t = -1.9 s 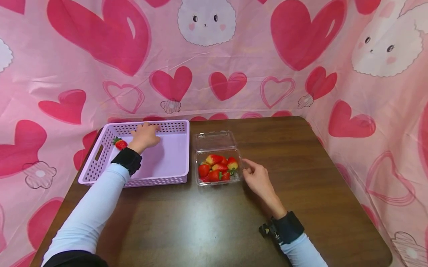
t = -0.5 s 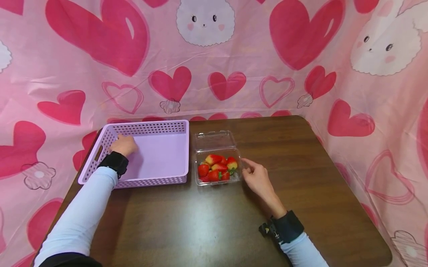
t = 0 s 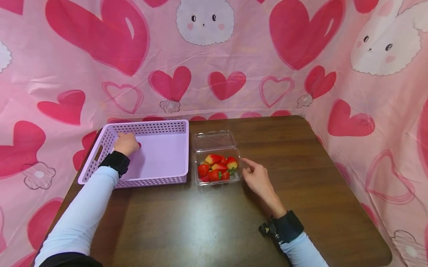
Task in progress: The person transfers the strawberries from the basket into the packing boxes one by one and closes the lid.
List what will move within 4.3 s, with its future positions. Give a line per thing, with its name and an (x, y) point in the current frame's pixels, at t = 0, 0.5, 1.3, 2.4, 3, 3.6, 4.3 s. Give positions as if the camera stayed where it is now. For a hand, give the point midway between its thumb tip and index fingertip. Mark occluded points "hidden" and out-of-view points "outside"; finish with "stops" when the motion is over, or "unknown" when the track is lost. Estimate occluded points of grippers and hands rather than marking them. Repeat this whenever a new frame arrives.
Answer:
red strawberry with green leaves: (138, 145) (140, 145) (142, 144) (148, 142) (157, 140) (165, 137) (174, 138)
left hand: (131, 143) (132, 141) (137, 144) (145, 144) (154, 142) (160, 140) (170, 142)

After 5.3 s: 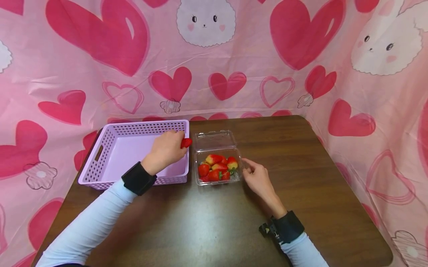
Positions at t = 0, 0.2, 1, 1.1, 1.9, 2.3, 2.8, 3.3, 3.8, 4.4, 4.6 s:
red strawberry with green leaves: (186, 142) (188, 143) (201, 146) (203, 146) (217, 154) (223, 159) (231, 163) (233, 167) (235, 169) (235, 172) (238, 176)
left hand: (182, 145) (184, 146) (198, 149) (199, 149) (214, 158) (222, 165) (229, 169) (233, 171) (236, 172) (233, 173) (226, 169)

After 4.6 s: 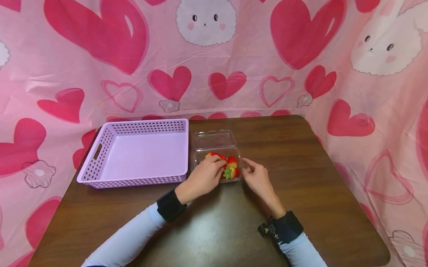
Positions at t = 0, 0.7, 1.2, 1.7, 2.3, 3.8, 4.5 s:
clear plastic clamshell box: (218, 165) (222, 166) (225, 168) (227, 167) (227, 167) stops
left hand: (226, 169) (204, 162) (203, 158) (205, 161) (205, 158) (202, 148) (198, 169)
right hand: (243, 165) (248, 167) (251, 166) (247, 151) (246, 149) (246, 152) (252, 155)

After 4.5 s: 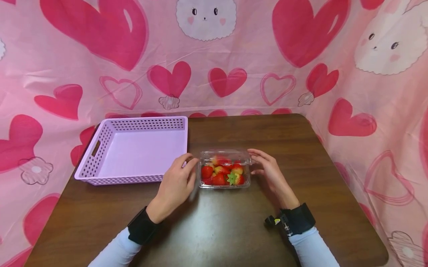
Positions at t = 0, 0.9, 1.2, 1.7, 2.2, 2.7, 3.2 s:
left hand: (197, 167) (200, 182) (200, 182) (200, 180) stops
right hand: (252, 154) (249, 175) (248, 176) (247, 175) stops

